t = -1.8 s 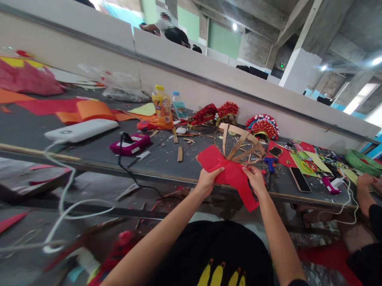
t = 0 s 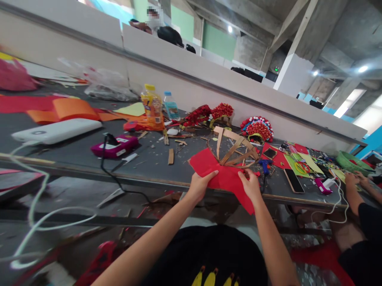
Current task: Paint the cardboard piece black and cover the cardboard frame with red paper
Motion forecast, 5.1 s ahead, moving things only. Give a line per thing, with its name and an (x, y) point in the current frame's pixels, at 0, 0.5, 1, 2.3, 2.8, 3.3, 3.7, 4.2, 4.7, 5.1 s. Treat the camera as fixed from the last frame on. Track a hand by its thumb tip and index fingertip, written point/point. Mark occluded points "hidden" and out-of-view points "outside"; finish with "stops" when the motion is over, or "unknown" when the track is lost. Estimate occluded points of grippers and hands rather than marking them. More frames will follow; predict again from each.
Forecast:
cardboard frame with red paper: (224, 169) (221, 169) (222, 167) (212, 162) (213, 160) (209, 156) stops
blue hot glue gun: (264, 165) (264, 165) (264, 165) (272, 157) (253, 158) (233, 160) (231, 161) (229, 164) (232, 163) (236, 162)
left hand: (219, 171)/(214, 166) (217, 169)/(211, 165) (218, 169)/(212, 165) (202, 170)/(201, 159) (203, 167)/(201, 157) (202, 163)/(198, 160) (207, 164)/(202, 158) stops

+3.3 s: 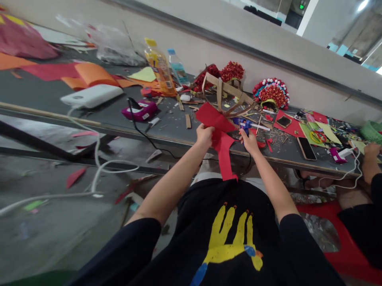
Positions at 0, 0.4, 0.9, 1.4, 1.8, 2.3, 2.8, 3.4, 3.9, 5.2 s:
blue hot glue gun: (245, 124) (243, 125) (241, 128) (244, 128) (248, 126) (248, 132) (244, 134) (249, 133) (253, 134) (250, 124)
right hand: (240, 127)/(240, 134) (239, 128)/(240, 135) (236, 132)/(238, 133) (239, 132)/(242, 133) (244, 131)/(245, 133) (245, 136)/(245, 135) (244, 138)/(245, 136) (248, 137)/(249, 136) (252, 138)/(253, 138) (248, 129)/(250, 129)

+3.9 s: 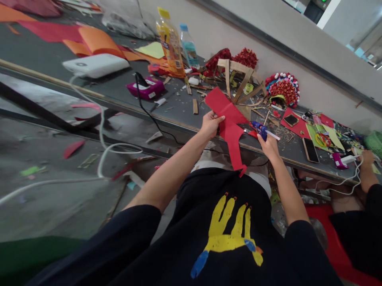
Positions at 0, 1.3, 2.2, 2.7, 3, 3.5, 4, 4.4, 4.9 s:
blue hot glue gun: (260, 130) (259, 118) (251, 119) (245, 122) (250, 128) (258, 129) (247, 114) (250, 117) (255, 120)
right hand: (258, 133)/(259, 133) (256, 124)/(257, 124) (248, 125)/(249, 124) (244, 126)/(245, 125) (248, 132)/(249, 130) (256, 134)/(256, 133) (245, 119)/(246, 119) (248, 122)/(249, 123) (253, 126)/(254, 127)

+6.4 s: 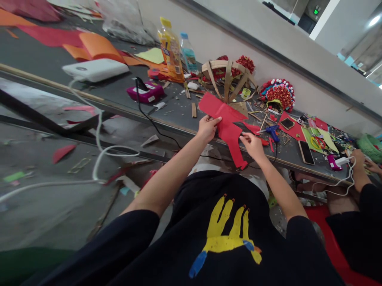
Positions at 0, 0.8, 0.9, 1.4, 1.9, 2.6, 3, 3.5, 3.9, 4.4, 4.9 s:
cardboard frame with red paper: (227, 111) (227, 113) (230, 114) (232, 116) (234, 117) (234, 117) (234, 117) (234, 117) stops
left hand: (223, 118)/(216, 115) (218, 112)/(215, 114) (219, 112)/(215, 113) (221, 114)/(217, 113) (221, 115)/(218, 113) (221, 115)/(219, 114) (221, 115)/(219, 114) (221, 115)/(219, 114) (222, 116)/(221, 115) stops
right hand: (242, 136)/(242, 135) (246, 128)/(246, 129) (252, 125)/(251, 126) (253, 119)/(252, 120) (253, 119)/(253, 120) (253, 119)/(252, 121) (253, 120)/(252, 121) (249, 124)/(246, 121) (236, 134)/(232, 124) (235, 142)/(232, 127) (235, 145)/(232, 128)

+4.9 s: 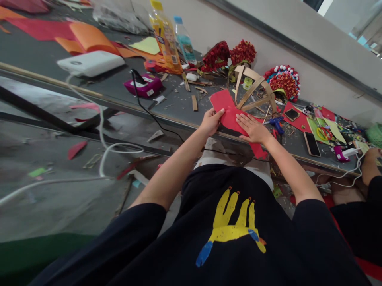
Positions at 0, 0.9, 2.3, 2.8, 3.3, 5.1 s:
cardboard frame with red paper: (236, 111) (236, 109) (232, 104) (234, 107) (232, 110) (216, 128)
right hand: (238, 137)/(234, 120) (233, 139)/(227, 123) (239, 118)/(237, 122) (242, 119)/(242, 122) (237, 123)/(237, 123) (244, 130)/(243, 131)

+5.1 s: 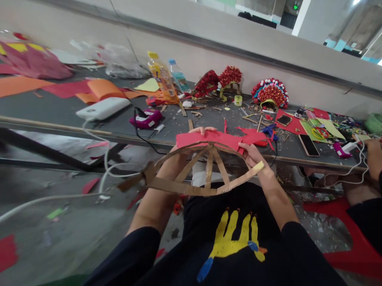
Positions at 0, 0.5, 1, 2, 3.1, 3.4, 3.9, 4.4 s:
cardboard frame with red paper: (210, 145) (221, 127) (229, 136) hidden (217, 155) (218, 156) (215, 160) (213, 161)
right hand: (237, 142)/(236, 143) (246, 141)/(245, 141) (241, 142)/(239, 148) (265, 107)/(265, 104) (242, 149)/(240, 153) (241, 152)/(240, 155) (242, 159)/(237, 160) (239, 168)/(240, 167)

